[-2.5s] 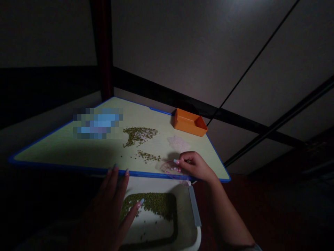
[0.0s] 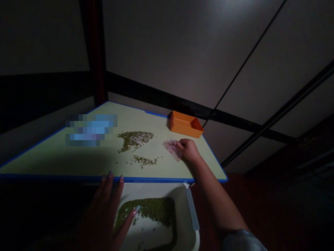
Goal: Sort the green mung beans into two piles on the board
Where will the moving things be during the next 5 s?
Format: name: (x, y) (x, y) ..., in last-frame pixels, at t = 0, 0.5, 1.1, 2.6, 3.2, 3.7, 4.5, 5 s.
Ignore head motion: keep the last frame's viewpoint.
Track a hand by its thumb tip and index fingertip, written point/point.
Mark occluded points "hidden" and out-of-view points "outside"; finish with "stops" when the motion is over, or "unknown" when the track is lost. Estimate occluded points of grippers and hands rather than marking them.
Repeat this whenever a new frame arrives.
clear pink plastic protractor: (172, 150) (172, 147) (166, 155) (110, 155) (121, 147) (123, 143) (127, 150) (131, 153)
left hand: (131, 210)/(123, 182) (133, 210)/(123, 180) (134, 203)/(122, 179) (127, 201)/(111, 180) stops
right hand: (176, 144)/(179, 150) (181, 138)/(183, 147) (170, 147)/(171, 153) (108, 149)/(116, 148) (121, 141)/(125, 140) (126, 137)/(130, 137) (124, 145)/(128, 143) (126, 145)/(131, 146)

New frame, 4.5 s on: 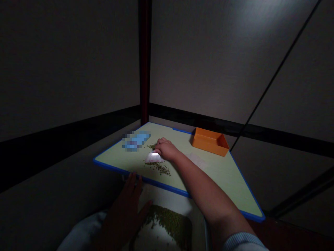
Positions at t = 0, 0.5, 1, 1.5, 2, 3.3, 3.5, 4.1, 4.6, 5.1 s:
clear pink plastic protractor: (154, 158) (157, 160) (150, 157) (154, 163) (147, 166) (172, 164) (186, 169) (181, 170) (185, 169) (185, 168)
right hand: (152, 152)/(156, 152) (154, 153)/(157, 154) (150, 151)/(154, 151) (150, 156)/(154, 157) (144, 159)/(151, 163) (168, 158)/(177, 160) (180, 164)/(188, 165) (177, 164)/(184, 167) (179, 163)/(185, 166) (181, 162)/(187, 164)

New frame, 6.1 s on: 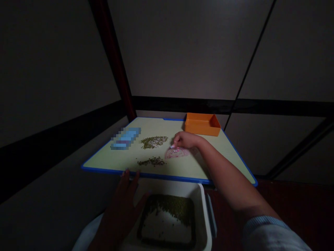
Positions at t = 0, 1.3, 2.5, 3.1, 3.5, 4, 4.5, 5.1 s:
clear pink plastic protractor: (176, 153) (180, 152) (169, 151) (177, 160) (177, 158) (178, 156) (170, 157) (163, 151)
right hand: (172, 148)/(177, 151) (177, 144)/(181, 148) (167, 145)/(172, 149) (172, 156)/(177, 157) (172, 154)/(179, 154) (175, 152)/(179, 152) (166, 151)/(170, 152) (163, 145)/(167, 146)

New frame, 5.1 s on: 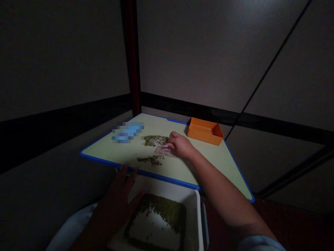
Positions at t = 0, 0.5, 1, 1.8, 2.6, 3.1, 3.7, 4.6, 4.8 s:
clear pink plastic protractor: (164, 151) (172, 151) (170, 154) (167, 160) (166, 158) (165, 161) (161, 159) stops
right hand: (166, 145)/(168, 147) (172, 143)/(175, 144) unknown

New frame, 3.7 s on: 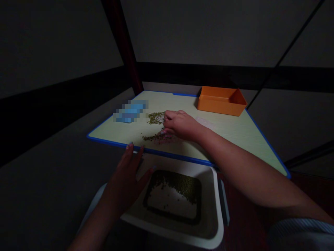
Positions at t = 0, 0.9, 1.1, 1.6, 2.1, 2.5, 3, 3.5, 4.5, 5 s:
clear pink plastic protractor: (167, 136) (165, 133) (167, 134) (167, 131) (165, 144) (168, 144) (175, 145) (178, 143) (181, 143) (173, 146)
right hand: (164, 129)/(168, 130) (165, 126)/(170, 127) (165, 128)/(169, 129) (166, 125)/(171, 126) (163, 133)/(171, 140) (166, 136)/(174, 138) (174, 135)/(179, 137) (173, 132)/(183, 137) (180, 132)/(185, 137) (171, 138)/(177, 143)

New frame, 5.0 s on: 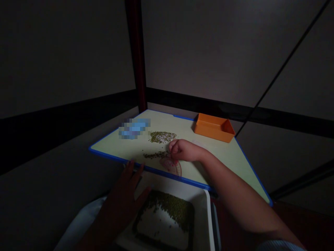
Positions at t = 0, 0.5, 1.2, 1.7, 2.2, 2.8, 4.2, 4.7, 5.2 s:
clear pink plastic protractor: (172, 166) (181, 161) (177, 164) (181, 161) (186, 158) (184, 163) (189, 153) (191, 149) (188, 150)
right hand: (171, 158)/(176, 164) (181, 154)/(185, 159) (177, 156)/(182, 159) (179, 153)/(186, 156) (185, 151)/(190, 154) (181, 156)/(185, 160) (189, 146)/(193, 150) (190, 142)/(195, 146) (188, 143)/(193, 146)

